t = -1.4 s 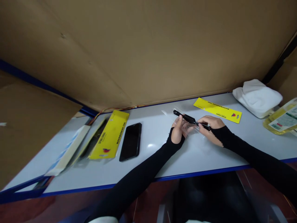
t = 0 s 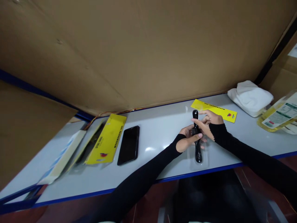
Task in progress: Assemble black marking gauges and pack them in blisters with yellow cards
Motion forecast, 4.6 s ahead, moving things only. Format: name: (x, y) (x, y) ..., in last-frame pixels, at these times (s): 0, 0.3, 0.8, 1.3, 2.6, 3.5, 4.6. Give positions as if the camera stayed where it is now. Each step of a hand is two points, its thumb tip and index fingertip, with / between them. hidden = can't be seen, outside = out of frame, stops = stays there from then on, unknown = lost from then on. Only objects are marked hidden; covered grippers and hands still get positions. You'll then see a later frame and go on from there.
black two-handled marking gauge: (197, 134) (197, 135) (199, 135) (198, 137) (188, 123) (188, 122) (188, 119)
clear plastic blister: (196, 138) (196, 138) (197, 138) (196, 139) (185, 126) (186, 126) (188, 128)
left hand: (204, 135)/(204, 130) (200, 130)/(204, 128) (200, 129)/(204, 128) (204, 138)/(204, 132) (189, 125)/(185, 116) (188, 125)/(185, 116) (189, 122)/(184, 117)
right hand: (191, 119)/(198, 119) (193, 122)/(199, 116) (196, 120)/(201, 112) unknown

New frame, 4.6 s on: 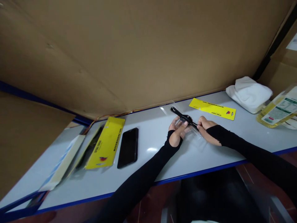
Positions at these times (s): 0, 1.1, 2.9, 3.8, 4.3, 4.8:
black two-handled marking gauge: (187, 119) (188, 114) (192, 111) (193, 112) (185, 102) (193, 108)
clear plastic blister: (187, 128) (193, 138) (197, 138) stops
gauge packed in blister with yellow card: (106, 142) (106, 142) hidden (135, 115) (189, 140) (170, 120)
left hand: (188, 122)/(182, 117) (191, 122)/(188, 124) unknown
right hand: (198, 128)/(199, 127) (199, 114)/(197, 126) (195, 111)/(200, 119) (195, 111)/(200, 118) (197, 108)/(203, 115) (196, 109)/(199, 116)

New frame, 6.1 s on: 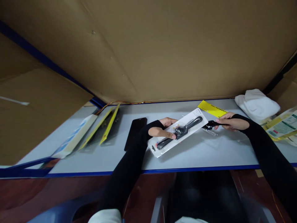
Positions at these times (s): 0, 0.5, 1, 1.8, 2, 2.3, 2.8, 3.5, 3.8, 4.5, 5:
black two-handled marking gauge: (212, 125) (205, 125) (204, 124) (204, 127) (204, 127) (205, 127) (211, 125) (216, 128) (213, 128) (212, 129) (211, 129)
gauge packed in blister with yellow card: (179, 132) (175, 128) (174, 127) (174, 127) (175, 128) (177, 128) stops
left hand: (177, 139)/(183, 132) (174, 135)/(181, 127) (174, 134)/(180, 126) (174, 134)/(181, 126) (175, 134)/(181, 126) (176, 135)/(183, 126) stops
right hand: (214, 120)/(214, 129) (210, 121)/(211, 130) (209, 120)/(209, 130) (209, 124)/(210, 130) (210, 123)/(211, 130) (209, 122)/(220, 130) (212, 111)/(215, 119) (212, 108)/(214, 120) (207, 107)/(210, 120) (205, 109)/(209, 121) (206, 109)/(209, 121)

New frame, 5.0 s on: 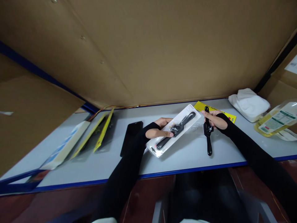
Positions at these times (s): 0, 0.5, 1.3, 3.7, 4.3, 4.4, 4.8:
black two-handled marking gauge: (207, 129) (208, 129) (208, 129) (208, 122) (201, 118) (200, 118) (195, 118)
gauge packed in blister with yellow card: (175, 131) (174, 131) (173, 130) hidden (117, 131) stops
right hand: (201, 110)/(205, 121) (201, 110)/(205, 121) (201, 109)/(206, 120) (211, 100)/(209, 114) (212, 101)/(207, 112) (211, 101)/(206, 113) (203, 115)/(203, 119)

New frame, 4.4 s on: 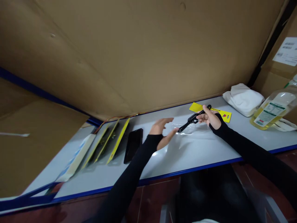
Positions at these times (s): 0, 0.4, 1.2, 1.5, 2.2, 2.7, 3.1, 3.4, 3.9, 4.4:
black two-handled marking gauge: (194, 118) (190, 119) (190, 128) (190, 128) (191, 131) (191, 133) (191, 120) (190, 123) (188, 126) (186, 124)
clear plastic blister: (192, 130) (192, 130) (192, 130) (192, 130) (189, 134) (188, 134) (185, 120) (184, 124) (184, 127) (178, 124)
left hand: (182, 127)/(179, 120) (181, 121)/(183, 120) (179, 126)/(184, 125) (182, 128)/(185, 122) (181, 130)/(185, 125) (182, 129)/(185, 125) (174, 115)/(168, 109) (185, 119)/(186, 119) (186, 121)/(185, 121) (183, 119)/(181, 120)
right hand: (202, 101)/(199, 113) (196, 116)/(197, 119) (198, 130)/(200, 131) (198, 130)/(198, 126) (198, 132)/(197, 127) (196, 134)/(199, 130) (194, 123)/(200, 119) (192, 128)/(198, 123) (192, 127)/(193, 123) (193, 126)/(195, 124)

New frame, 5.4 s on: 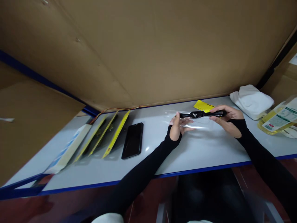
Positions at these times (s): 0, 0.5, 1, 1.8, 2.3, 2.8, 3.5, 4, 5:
black two-handled marking gauge: (198, 115) (201, 126) (204, 138) (203, 141) (194, 131) (192, 135) (189, 142) (180, 143) (171, 146)
clear plastic blister: (190, 120) (202, 144) (203, 146) (204, 147) (193, 134) (190, 136) (185, 144) (172, 146) (160, 151)
yellow backing card: (214, 110) (214, 110) (214, 110) (214, 110) (214, 111) (217, 116) (237, 89) (232, 102) (224, 125)
left hand: (179, 109)/(182, 116) (195, 118)/(207, 136) (211, 146)/(212, 135) (210, 141)/(209, 135) (198, 126)/(192, 122) (199, 132)/(196, 128) (199, 141)/(196, 136) (189, 145)/(190, 138) (178, 149)/(186, 139)

